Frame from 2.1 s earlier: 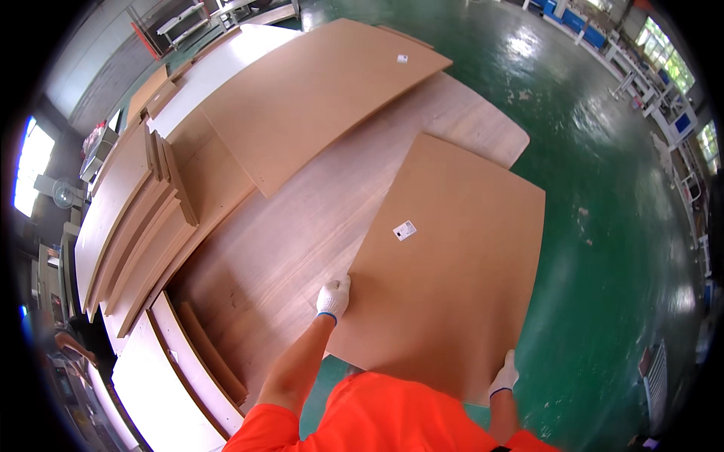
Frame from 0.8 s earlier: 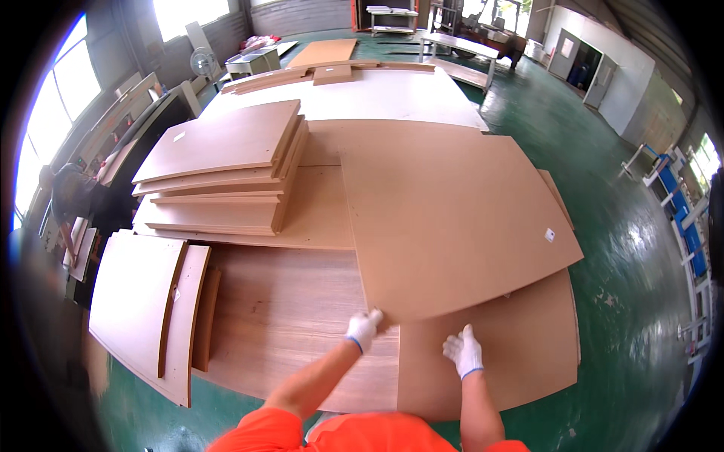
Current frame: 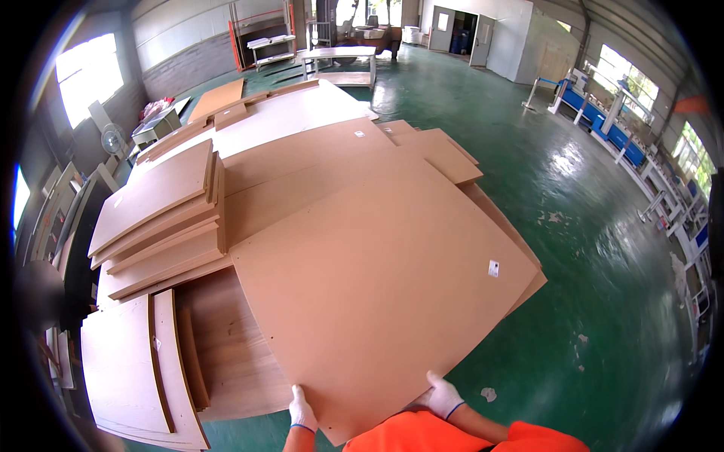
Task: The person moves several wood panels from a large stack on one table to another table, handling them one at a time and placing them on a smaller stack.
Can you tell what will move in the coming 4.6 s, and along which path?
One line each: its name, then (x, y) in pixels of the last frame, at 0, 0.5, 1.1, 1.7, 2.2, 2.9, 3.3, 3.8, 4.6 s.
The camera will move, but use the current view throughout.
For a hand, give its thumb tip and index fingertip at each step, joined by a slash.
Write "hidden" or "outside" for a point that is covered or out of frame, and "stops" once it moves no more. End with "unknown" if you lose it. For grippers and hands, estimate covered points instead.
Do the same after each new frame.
large brown panel with drilled holes: (379, 288) (384, 296) (379, 293) (331, 334) (249, 390) (170, 401) (134, 387) (130, 378) (130, 378)
left hand: (296, 383)/(308, 385) (280, 391)/(291, 394) (289, 402)/(302, 410) outside outside outside outside (287, 443)/(292, 448) (413, 367)/(413, 370)
right hand: (431, 373)/(416, 374) (496, 307)/(518, 299) (490, 232)/(494, 246) (455, 244)/(458, 255) (389, 301)/(399, 303) (261, 390)/(268, 389) (262, 431)/(268, 430) (406, 401)/(408, 404) (485, 344)/(488, 346)

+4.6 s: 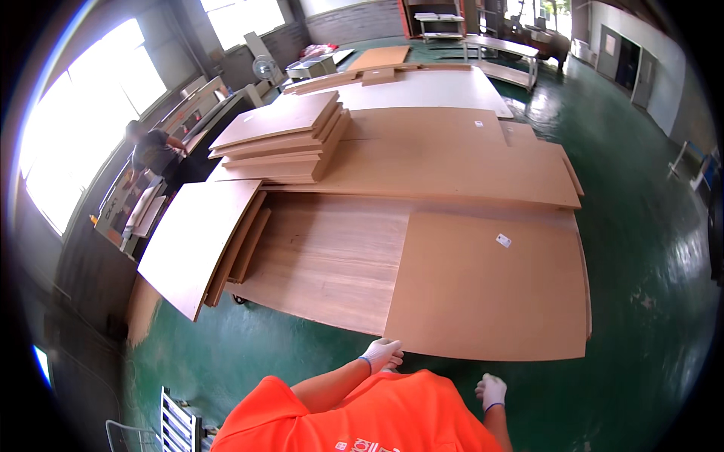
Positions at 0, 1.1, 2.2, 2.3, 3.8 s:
rectangular brown panel with corner holes: (277, 119) (277, 119) (286, 165) (282, 176) (257, 235)
left hand: (402, 343)/(402, 347) (281, 274)/(287, 278) (249, 173)/(254, 171) (249, 187)/(254, 183) (244, 271)/(261, 268)
right hand: (486, 376)/(487, 380) (362, 290)/(363, 296) (295, 190)/(299, 190) (302, 189)/(309, 187) (336, 244)/(339, 243)

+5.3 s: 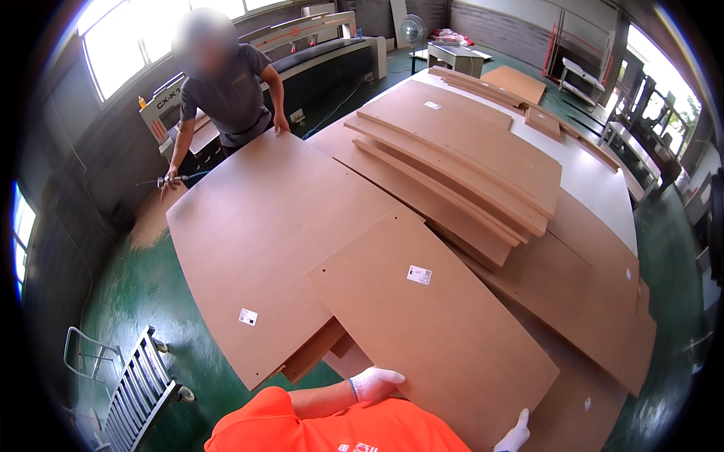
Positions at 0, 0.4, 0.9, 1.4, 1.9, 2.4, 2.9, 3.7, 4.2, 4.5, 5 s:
rectangular brown panel with corner holes: (436, 333) (430, 332) (406, 332) (368, 308) (294, 236) (280, 202) (280, 202) (280, 202) hidden hidden hidden
brown panel with edge groove and holes: (464, 141) (464, 141) (464, 141) (464, 141) (464, 141) (464, 141) (452, 142) (420, 219) (308, 247) (289, 210) (289, 210)
wide brown panel with drilled holes: hidden hidden hidden hidden hidden hidden (442, 145) (442, 145) (442, 145) (442, 145) (458, 160)
left hand: (400, 379)/(415, 371) (402, 378)/(416, 368) (395, 382)/(410, 372) (367, 357)/(378, 348) (345, 332)/(356, 329) (347, 336)/(349, 341) (419, 247)/(424, 253) (393, 266)/(400, 256) (296, 294)/(301, 285) (297, 284)/(278, 265) (353, 260)/(346, 250)
right hand: (527, 409)/(517, 413) (529, 405)/(520, 413) (531, 394)/(525, 399) (510, 364)/(502, 365) (401, 314)/(397, 311) (535, 215)/(556, 208) (491, 224)/(503, 223) (479, 314)/(474, 296) (379, 302)/(375, 295) (389, 264)/(385, 270) (507, 244)/(499, 247)

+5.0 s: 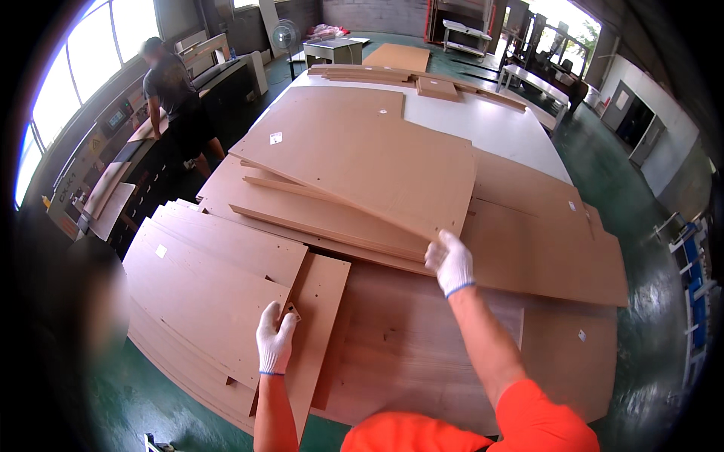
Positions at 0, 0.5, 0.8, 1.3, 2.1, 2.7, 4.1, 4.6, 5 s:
wide brown panel with drilled holes: (362, 169) (401, 243) (346, 286) (236, 305) (216, 291) stops
narrow plain brown panel with label: hidden (370, 158) (370, 158) (370, 158) (349, 162) (426, 301) (433, 372) (442, 382) (444, 365)
left hand: (290, 314)/(279, 303) (357, 274)/(359, 261) (309, 354)/(302, 331) (214, 350)/(201, 344) (347, 268)/(333, 252) (324, 267)/(332, 261) (355, 350)/(365, 344) (359, 383)/(371, 378) (382, 385)/(390, 391)
right hand: (445, 235)/(437, 241) (479, 327)/(470, 313) (450, 355)/(437, 336) (318, 355)/(315, 353) (405, 209)/(412, 220) (496, 394)/(490, 387) (516, 426)/(508, 428) (522, 413)/(529, 418) (509, 354)/(510, 354)

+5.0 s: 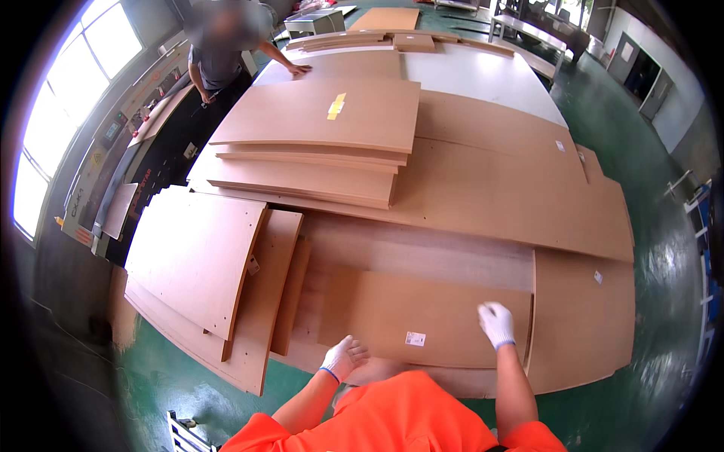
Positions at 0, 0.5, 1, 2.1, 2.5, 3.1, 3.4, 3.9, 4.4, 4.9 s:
brown panel with yellow tape: (322, 115) (316, 115) (351, 244) (437, 345) (428, 332) (381, 321) stops
narrow brown panel with groove and holes: hidden hidden (323, 113) (323, 113) (323, 113) (323, 113) (327, 121) (299, 202) (255, 255) (267, 281)
left hand: (348, 337)/(361, 344) (318, 312)/(330, 317) (269, 223)/(282, 218) (330, 343)/(345, 332) (325, 354)/(345, 352) (341, 348)/(353, 357) (334, 326)/(346, 333) (289, 308)/(298, 294) (230, 354)/(223, 341) (178, 317)/(174, 311)
right hand: (479, 306)/(482, 307) (402, 152)/(398, 164) (467, 331)/(461, 326) (583, 360)/(570, 349) (543, 322)/(531, 336) (433, 178)/(432, 184) (418, 138)/(418, 148) (373, 274)/(368, 283) (279, 290)/(275, 283) (379, 239)/(371, 236)

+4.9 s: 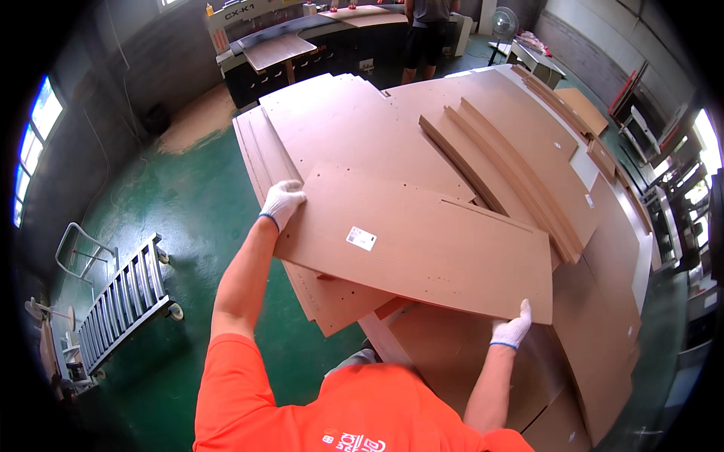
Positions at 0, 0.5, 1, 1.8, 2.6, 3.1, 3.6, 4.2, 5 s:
narrow brown panel with groove and holes: (413, 243) (372, 180) (356, 164) stops
narrow brown panel with corner label: (532, 169) (532, 169) (532, 169) (518, 151) (505, 381) (471, 396) (476, 375) (477, 376) (478, 367)
left hand: (302, 193)/(298, 183) (421, 289)/(412, 245) (379, 260)/(381, 223) (382, 257)/(382, 223) (472, 338)/(474, 339) (416, 355)/(418, 363) (405, 307)/(392, 290) (411, 310)/(394, 288) (422, 326)/(416, 308)
right hand: (527, 297)/(519, 288) (401, 304)/(394, 308) (552, 260)/(566, 259) (531, 205)/(524, 212) outside (517, 445)/(506, 447) (501, 433)/(498, 439) (496, 439)/(492, 443) (563, 286)/(560, 295)

